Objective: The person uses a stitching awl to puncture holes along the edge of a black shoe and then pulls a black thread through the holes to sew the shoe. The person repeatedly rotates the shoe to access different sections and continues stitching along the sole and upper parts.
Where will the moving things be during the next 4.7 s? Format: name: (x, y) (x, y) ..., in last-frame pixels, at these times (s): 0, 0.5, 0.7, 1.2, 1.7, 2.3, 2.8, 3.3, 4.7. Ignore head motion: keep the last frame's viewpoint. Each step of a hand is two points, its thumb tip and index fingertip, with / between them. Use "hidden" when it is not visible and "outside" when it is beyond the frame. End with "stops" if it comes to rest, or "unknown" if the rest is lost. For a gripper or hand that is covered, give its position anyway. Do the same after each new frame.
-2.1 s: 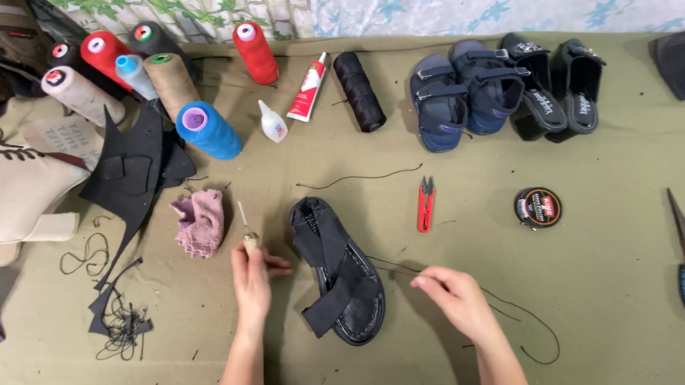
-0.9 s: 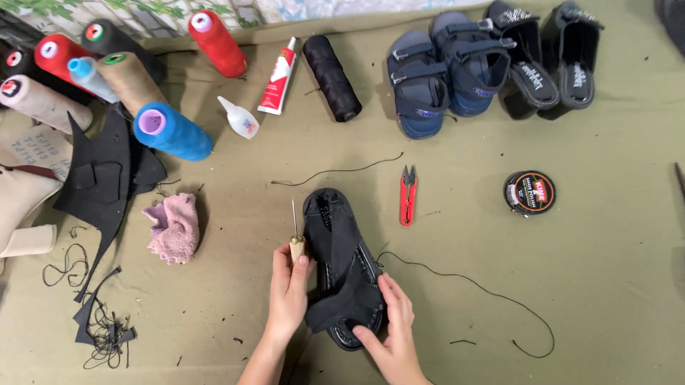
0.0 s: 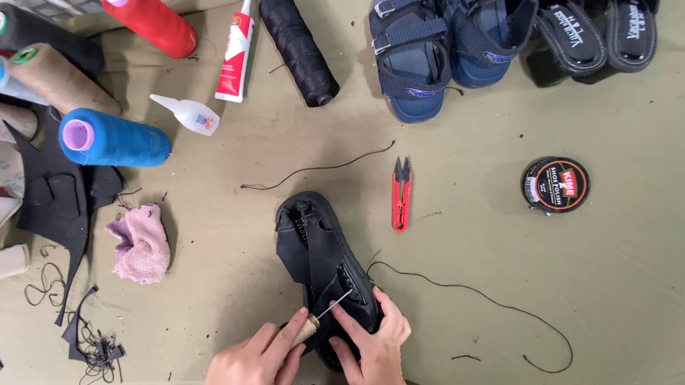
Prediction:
wooden-handled stitching awl: (307, 327) (312, 327) (313, 328) (312, 328) (319, 324) (322, 323) (324, 320) (327, 318) (335, 310)
left hand: (296, 341)/(302, 310) (300, 338)/(306, 309) (299, 337)/(306, 310) (301, 343)/(306, 310) (312, 341)/(313, 305) (317, 337)/(318, 303) (317, 334)/(320, 300) (319, 331)/(324, 299) (326, 323)/(332, 292)

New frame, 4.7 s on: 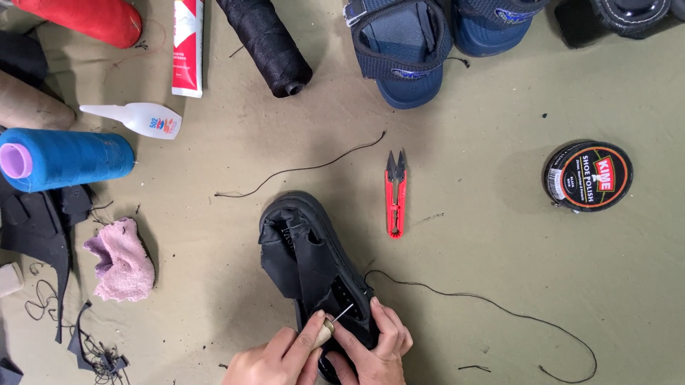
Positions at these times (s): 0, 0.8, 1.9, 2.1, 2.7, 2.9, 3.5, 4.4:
black cross-strap sandal: (315, 283) (312, 284) (306, 284) (298, 299) (304, 297) (294, 307) (304, 301) (305, 292)
wooden-handled stitching awl: (322, 333) (327, 332) (321, 328) (313, 343) (310, 351) (308, 352) (315, 345) (317, 337)
long black sewing thread: (501, 308) (501, 308) (501, 308) (501, 308) (473, 299) (497, 314) (402, 196) (393, 252)
left hand: (314, 347)/(318, 313) (321, 346)/(323, 311) (317, 342)/(341, 325) (308, 359)/(334, 337) (306, 369)/(332, 345) (304, 369)/(329, 347) (311, 361)/(332, 344) (318, 358)/(333, 341)
right hand: (330, 347)/(328, 322) (331, 352)/(325, 332) (361, 343)/(358, 287) (363, 371)/(358, 303) (361, 297)/(351, 277) (385, 285)/(396, 294) (380, 200)/(370, 221) (339, 306)/(342, 305)

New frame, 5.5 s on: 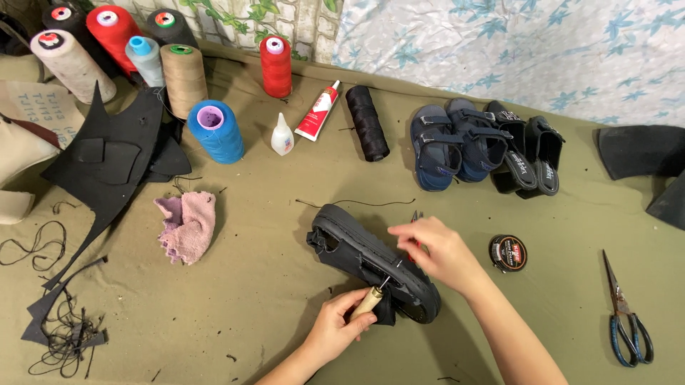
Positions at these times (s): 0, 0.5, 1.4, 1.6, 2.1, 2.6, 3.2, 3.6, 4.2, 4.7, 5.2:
long black sewing thread: (408, 250) (406, 257) (413, 255) (421, 250) (425, 250) stops
left hand: (374, 317)/(376, 293) (375, 317)/(377, 293) (374, 314)/(377, 293) (373, 312)/(378, 293) (372, 312)/(375, 294) (379, 313)/(371, 306) (388, 296)/(381, 303) (385, 299)/(378, 295) (382, 293)/(387, 304) (383, 300)/(381, 299) (380, 304)/(376, 297)
right hand: (400, 243)/(390, 235) (414, 257)/(399, 241) (423, 265)/(409, 267) (424, 265)/(408, 267) (396, 284)/(407, 264) (401, 284)/(407, 267) (406, 282)/(410, 267) stops

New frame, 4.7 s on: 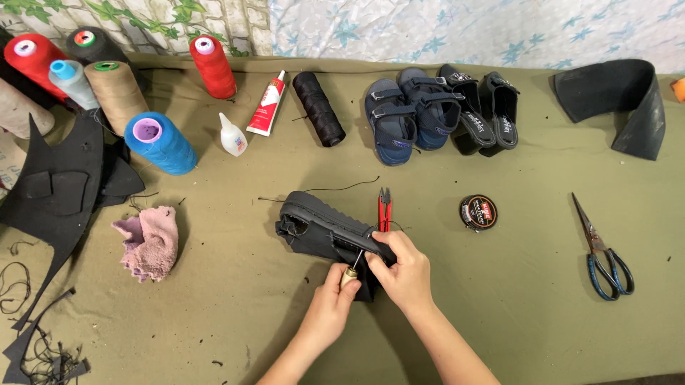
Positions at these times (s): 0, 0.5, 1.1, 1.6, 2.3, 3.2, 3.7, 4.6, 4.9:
black cross-strap sandal: (337, 234) (336, 234) (336, 234) (337, 235) (336, 234) (347, 227) (349, 234) (349, 258) (350, 258)
wooden-handled stitching awl: (349, 277) (348, 278) (348, 281) (348, 289) (347, 286) (347, 293) (345, 295) (352, 271) (352, 272)
long black sewing thread: (397, 225) (397, 225) (397, 225) (397, 225) (397, 225) hidden hidden (372, 256) (372, 252)
left hand: (355, 281)/(354, 281) (354, 286)/(350, 279) (355, 283)/(356, 284) (342, 279)/(357, 291) (348, 282)/(356, 293) (357, 297)/(354, 296) (354, 299)/(350, 303) (353, 278)/(343, 268) (354, 280)/(343, 266)
right hand: (373, 256)/(374, 242) (373, 256)/(373, 242) (373, 255)/(374, 239) (372, 255)/(374, 239) (372, 252)/(372, 234) (381, 239)/(380, 218) (381, 243)/(406, 216) (369, 272)/(371, 260) (370, 263)/(373, 264)

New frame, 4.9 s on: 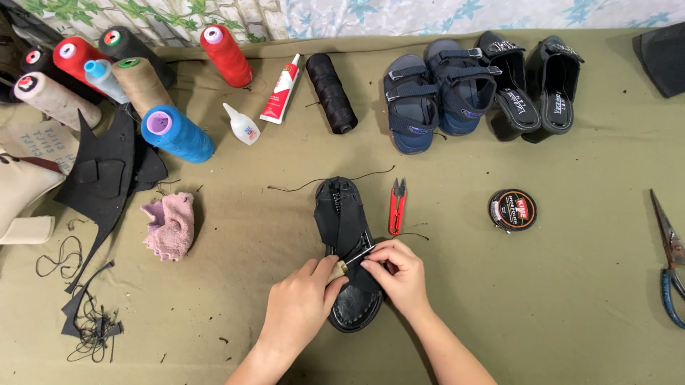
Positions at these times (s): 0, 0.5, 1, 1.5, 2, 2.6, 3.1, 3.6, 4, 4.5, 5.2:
wooden-handled stitching awl: (336, 271) (284, 276) (253, 236) (260, 237) (278, 264) stops
long black sewing thread: (375, 248) (380, 268) (367, 255) (375, 270) (373, 265) (359, 275) (364, 284) (364, 354) (299, 259) (385, 267) (420, 347)
left hand: (342, 279)/(332, 263) (292, 290)/(286, 269) (261, 241)/(252, 232) (266, 243)/(257, 232) (283, 263)/(278, 245) (319, 265)/(325, 268) (320, 237)/(318, 243) (346, 269)/(359, 278) (213, 207)/(223, 203) (365, 233)/(347, 196) (350, 198)/(342, 189)
right hand: (364, 261)/(367, 262) (380, 264)/(390, 271) (383, 258)/(374, 249) (384, 261)/(381, 263) (388, 256)/(382, 250) (376, 260)/(374, 257) (384, 259)/(390, 240) (435, 317)/(442, 308) (436, 273)/(430, 256) (401, 280)/(406, 286) (474, 288)/(478, 299)

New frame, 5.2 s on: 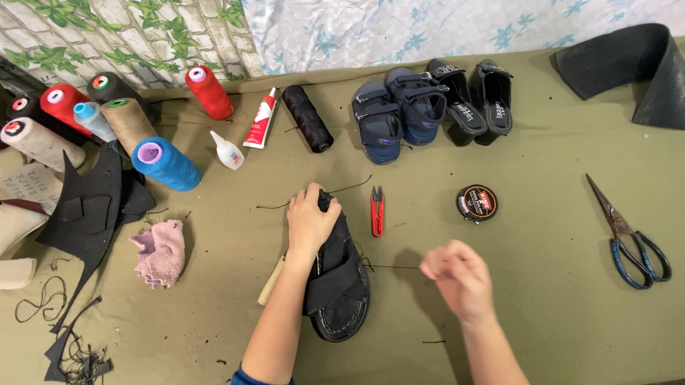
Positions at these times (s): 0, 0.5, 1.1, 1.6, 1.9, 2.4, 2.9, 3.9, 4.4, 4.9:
black cross-strap sandal: (335, 267) (348, 298) (349, 308) (337, 290) (326, 289) (328, 283) (327, 293) (322, 302) (328, 291) (330, 270)
long black sewing thread: (401, 267) (407, 304) (354, 314) (354, 314) (354, 314) (349, 309) (367, 301) (436, 325) (441, 286) (441, 286)
left hand: (332, 203)/(324, 196) (302, 212)/(309, 222) (320, 211)/(309, 240) (268, 230)/(288, 218) (268, 254)/(305, 238) (281, 256)/(294, 233) (292, 251)/(298, 229) (291, 257)/(298, 233) (285, 257)/(299, 254) (280, 273)/(272, 247)
right hand: (449, 259)/(454, 271) (471, 299)/(468, 283) (367, 348)/(393, 336) (366, 342)/(393, 323) (363, 347)/(384, 319) (405, 312)/(410, 335) (429, 313)/(441, 330) (570, 321)/(576, 342) (519, 296)/(538, 265) (360, 310)/(367, 278)

